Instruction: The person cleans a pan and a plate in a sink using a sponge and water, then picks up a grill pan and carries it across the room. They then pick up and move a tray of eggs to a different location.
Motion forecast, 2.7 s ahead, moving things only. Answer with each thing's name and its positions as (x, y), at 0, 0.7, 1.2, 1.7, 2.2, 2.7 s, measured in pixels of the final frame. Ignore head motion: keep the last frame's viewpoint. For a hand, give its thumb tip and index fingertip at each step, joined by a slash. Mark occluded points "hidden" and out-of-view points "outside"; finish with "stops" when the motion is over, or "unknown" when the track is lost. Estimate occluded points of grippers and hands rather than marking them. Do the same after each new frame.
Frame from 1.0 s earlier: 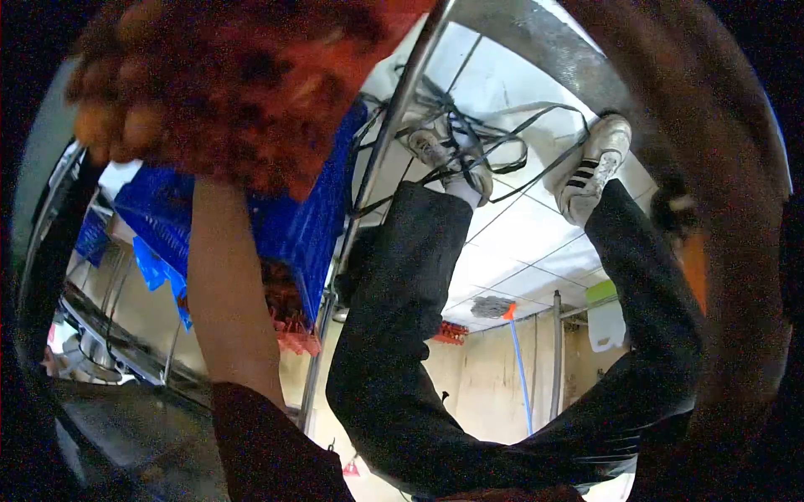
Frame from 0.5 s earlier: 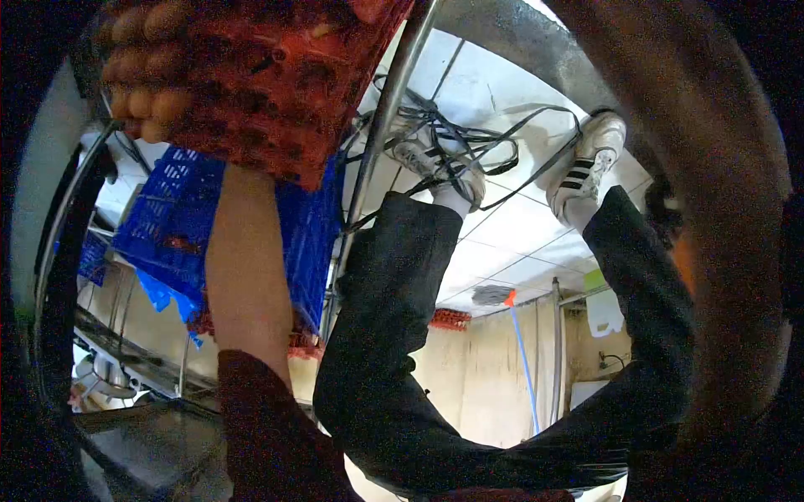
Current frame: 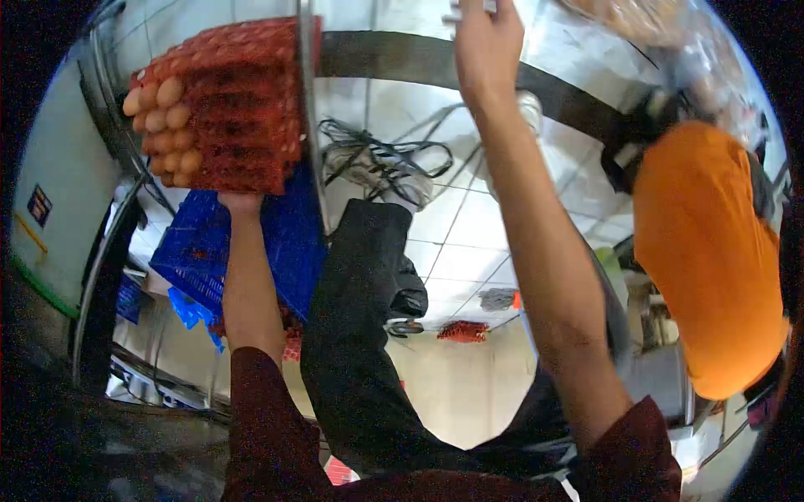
stack of red egg trays with eggs: (220, 113) (218, 146) stops
left hand: (212, 170)/(229, 145) outside/(677, 479) outside/(466, 496) (420, 488)/(405, 482) (396, 458)/(392, 447) (372, 472)/(365, 458)
right hand: outside (533, 407)/(535, 402) (495, 425)/(495, 421) (574, 444)/(573, 440) (586, 445)/(586, 441) (550, 477)/(551, 470)

